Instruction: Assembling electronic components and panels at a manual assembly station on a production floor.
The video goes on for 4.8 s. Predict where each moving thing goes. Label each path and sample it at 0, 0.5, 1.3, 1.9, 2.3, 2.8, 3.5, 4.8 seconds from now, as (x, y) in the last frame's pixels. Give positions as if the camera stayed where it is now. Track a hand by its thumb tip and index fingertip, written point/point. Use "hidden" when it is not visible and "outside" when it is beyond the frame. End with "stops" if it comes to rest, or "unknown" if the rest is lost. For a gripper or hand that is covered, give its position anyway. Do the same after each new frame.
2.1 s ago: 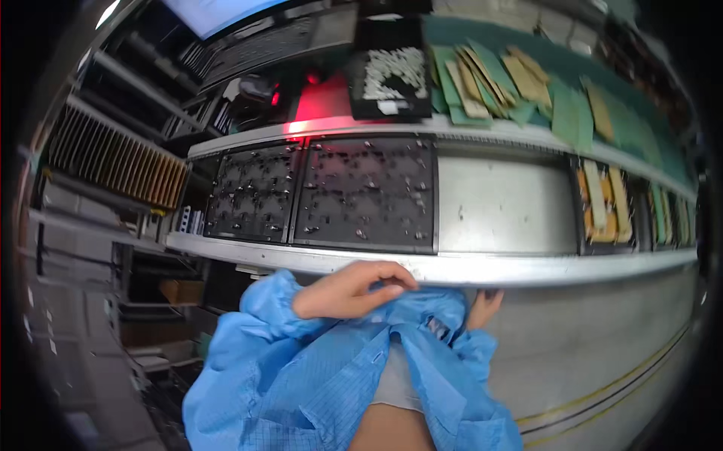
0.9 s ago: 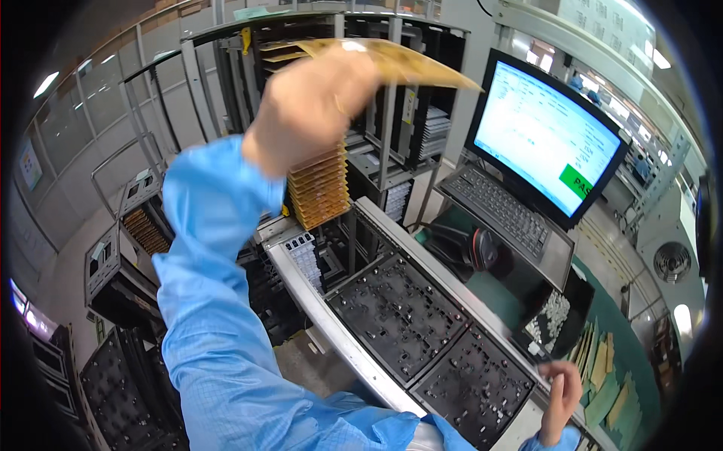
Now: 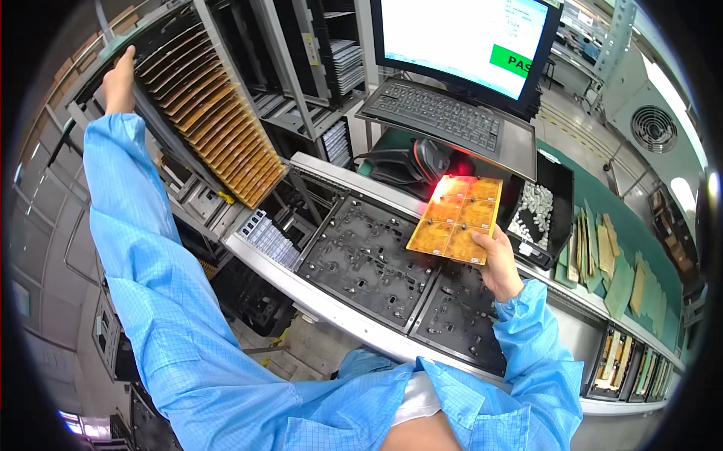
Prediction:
yellow circuit board panel: (455, 219) (453, 216) (468, 242) (472, 297) (466, 296) (466, 296) (466, 296) (434, 284)
yellow circuit board panel: (167, 45) (176, 43) (174, 39) (169, 45) (185, 34) (375, 191) (440, 256) (315, 250)
black fixture tray: (463, 316) (463, 316) (463, 316) (463, 316) (463, 316) (481, 310) (455, 308) (455, 308)
left hand: (131, 46)/(129, 65) (142, 48)/(130, 69) (145, 51)/(143, 69) (138, 63)/(143, 71) (144, 58)/(155, 51) (281, 248)/(300, 231) (377, 262)/(385, 266) (281, 271)/(280, 257)
right hand: (474, 233)/(471, 217) (467, 226)/(463, 214) (493, 249)/(486, 235) (502, 307)/(493, 288) (507, 299)/(512, 282) (530, 320)/(543, 305) (486, 250)/(476, 238) (456, 288)/(470, 266)

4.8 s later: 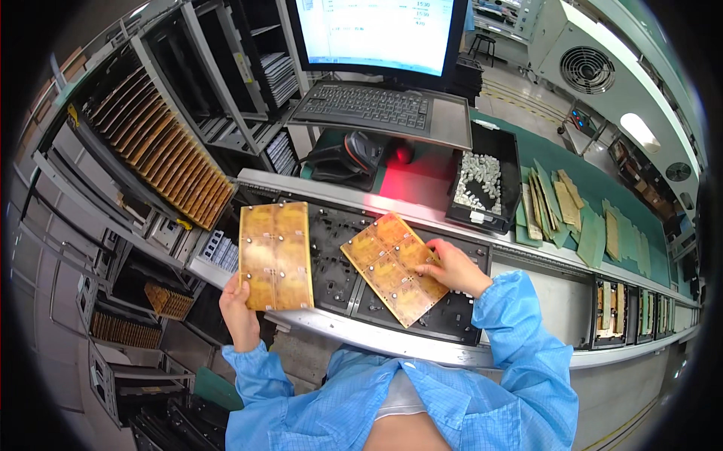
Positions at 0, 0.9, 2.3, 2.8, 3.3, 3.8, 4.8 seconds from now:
yellow circuit board panel: (396, 268) (417, 269) (466, 232) (461, 267) (448, 263) (454, 265) (454, 265)
yellow circuit board strip: hidden hidden (571, 286) (573, 315) (570, 309) (563, 307) (550, 306)
yellow circuit board panel: (276, 256) (300, 252) stops
left hand: (246, 281)/(243, 268) (406, 286)/(386, 254) (468, 238)/(461, 216) (463, 272)/(461, 255) (457, 300)/(466, 266) (337, 378)/(338, 373) (342, 406)/(348, 412)
right hand: (418, 268)/(429, 245) (429, 299)/(435, 257) (570, 281)/(590, 272) (574, 308)/(591, 302) (569, 305)/(585, 297) (564, 304)/(577, 294) (550, 302)/(558, 291)

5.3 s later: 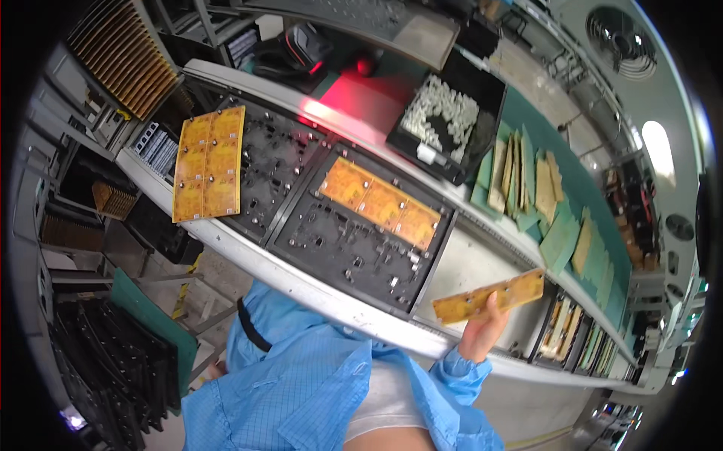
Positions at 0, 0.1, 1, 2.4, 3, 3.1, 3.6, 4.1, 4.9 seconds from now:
yellow circuit board strip: (489, 297) (488, 295) (369, 243) (360, 246) (367, 252) stops
left hand: (235, 324)/(235, 337) (230, 333)/(228, 347) (310, 203)/(316, 198) (327, 208)/(332, 186) (322, 189)/(319, 186) (320, 188)/(316, 185) (312, 248)/(310, 224) (303, 238)/(308, 229) (328, 291)/(347, 254)
right hand: (495, 295)/(504, 283) (499, 297)/(502, 282) (439, 265)/(444, 242) (397, 262)/(411, 260) (376, 229)/(390, 234) (379, 224)/(390, 233) (373, 270)/(390, 263) (364, 284)/(362, 276) (423, 302)/(420, 292)

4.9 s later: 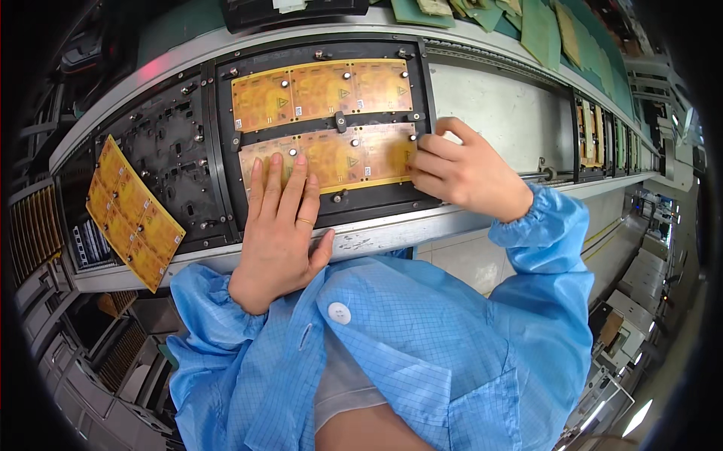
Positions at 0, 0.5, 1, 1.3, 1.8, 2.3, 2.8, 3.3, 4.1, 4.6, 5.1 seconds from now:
yellow circuit board panel: (133, 212) (133, 212) (133, 212) (133, 212) (133, 212) (133, 212) (133, 212) (133, 212) (141, 203) (151, 200) (120, 222)
black fixture tray: (325, 130) (325, 130) (325, 130) (325, 130) (325, 130) (325, 130) (325, 130) (325, 130) (358, 123) (338, 127) (338, 127)
left hand: (325, 231)/(315, 179) (328, 195)/(313, 140) (373, 206)/(329, 149) (373, 207)/(331, 148) (374, 193)/(332, 138) (366, 157)/(331, 98) (263, 79)/(244, 66) (265, 63)/(249, 68) (154, 231)/(114, 239) (142, 223)/(123, 231) (127, 232)/(103, 232)
right hand: (436, 179)/(426, 170) (397, 126)/(396, 122) (421, 106)/(422, 99) (424, 64)/(446, 62) (402, 60)/(431, 64) (332, 62)/(364, 60) (383, 144)/(334, 111) (377, 144)/(332, 110) (445, 151)/(449, 148) (361, 146)/(358, 83) (154, 232)/(151, 179)

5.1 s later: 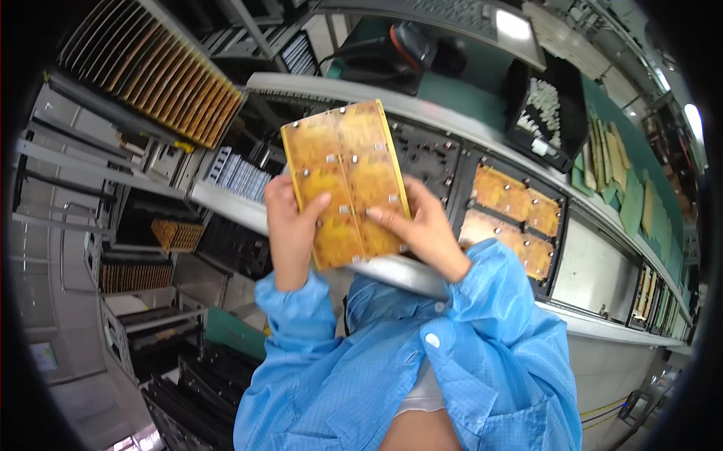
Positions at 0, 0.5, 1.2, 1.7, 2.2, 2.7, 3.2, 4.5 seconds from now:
yellow circuit board panel: (345, 183) (353, 151) (441, 95) (408, 149) (403, 158) (398, 157) (411, 159) (411, 159)
yellow circuit board strip: hidden hidden hidden (592, 231) (591, 247) (590, 245) (556, 233) (389, 204)
black fixture tray: (418, 169) (418, 169) (418, 169) (418, 169) (418, 169) (418, 169) (418, 169) (396, 184)
left hand: (328, 195)/(295, 176) (361, 178)/(313, 142) (404, 110)/(380, 101) (415, 159)/(422, 134) (411, 162)/(421, 140) (409, 201)/(425, 164) (459, 221)/(472, 178) (375, 233)/(377, 189)
right hand: (371, 212)/(384, 177) (371, 187)/(382, 146) (415, 125)/(438, 109) (583, 227)/(595, 216) (584, 243)/(594, 236) (580, 241)/(591, 235) (547, 240)/(558, 221) (426, 245)/(425, 223)

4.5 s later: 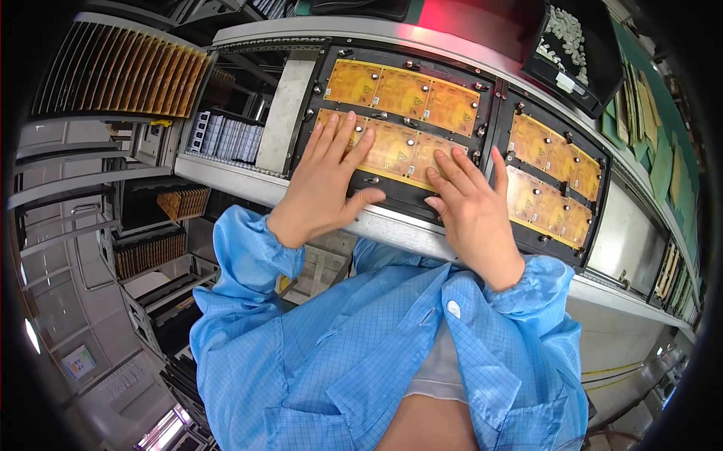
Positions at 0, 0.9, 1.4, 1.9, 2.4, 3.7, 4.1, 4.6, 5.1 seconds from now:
left hand: (375, 186)/(373, 134) (377, 106)/(391, 101) (371, 192)/(376, 172) (384, 180)/(388, 173) (472, 214)/(454, 203) (330, 161)/(321, 156) (322, 126)/(335, 114) (337, 95)/(329, 82) (343, 91)/(345, 79)
right hand: (437, 199)/(435, 173) (410, 133)/(427, 134) (488, 171)/(485, 159) (494, 131)/(499, 123) (490, 129)/(495, 130) (477, 185)/(446, 158) (475, 187)/(446, 158) stops

